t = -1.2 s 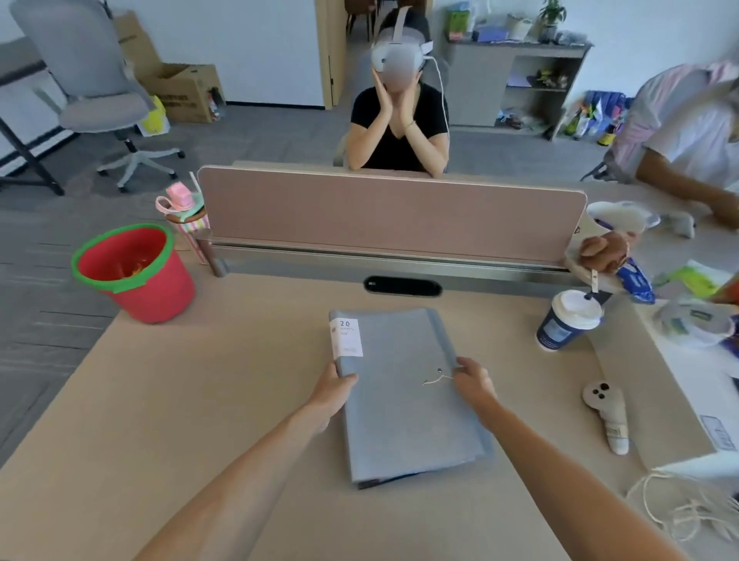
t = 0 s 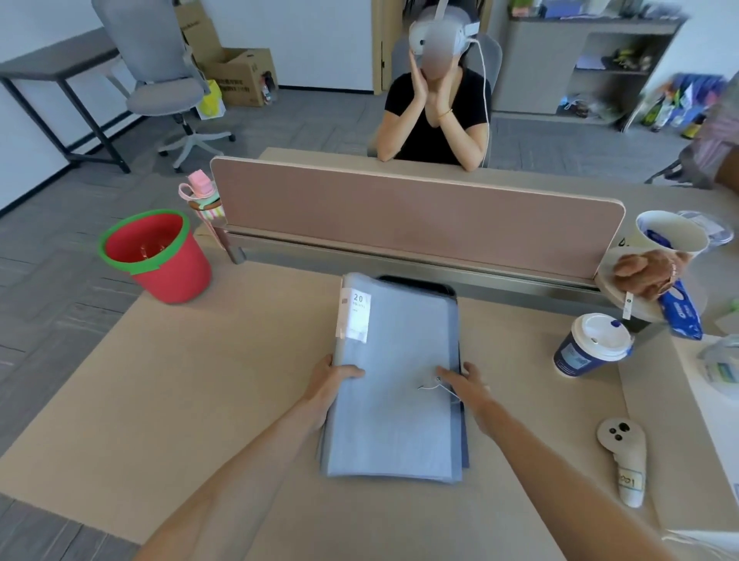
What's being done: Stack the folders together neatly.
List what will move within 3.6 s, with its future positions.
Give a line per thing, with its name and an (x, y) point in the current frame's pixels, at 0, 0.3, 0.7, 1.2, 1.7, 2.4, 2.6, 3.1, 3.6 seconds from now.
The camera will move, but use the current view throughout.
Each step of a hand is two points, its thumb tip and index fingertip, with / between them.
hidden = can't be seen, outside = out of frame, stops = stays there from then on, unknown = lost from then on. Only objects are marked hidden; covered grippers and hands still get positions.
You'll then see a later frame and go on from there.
stack of gray and black folders: (395, 377) (393, 328) (379, 342) (374, 333) (382, 326) (412, 341) (445, 371) (489, 395) (497, 391)
left hand: (365, 378)/(359, 368) (343, 337)/(340, 302) (329, 346)/(323, 304) (326, 329)/(315, 287) (333, 343)/(327, 292) (365, 352)/(361, 322) (405, 363)/(392, 350) (455, 383)/(435, 376) (464, 381)/(443, 363)
right hand: (436, 369)/(454, 362) (432, 338)/(451, 329) (417, 352)/(438, 334) (413, 345)/(441, 326) (393, 363)/(434, 350) (445, 377)/(462, 366) (481, 398)/(506, 388) (526, 422)/(546, 404) (539, 415)/(549, 415)

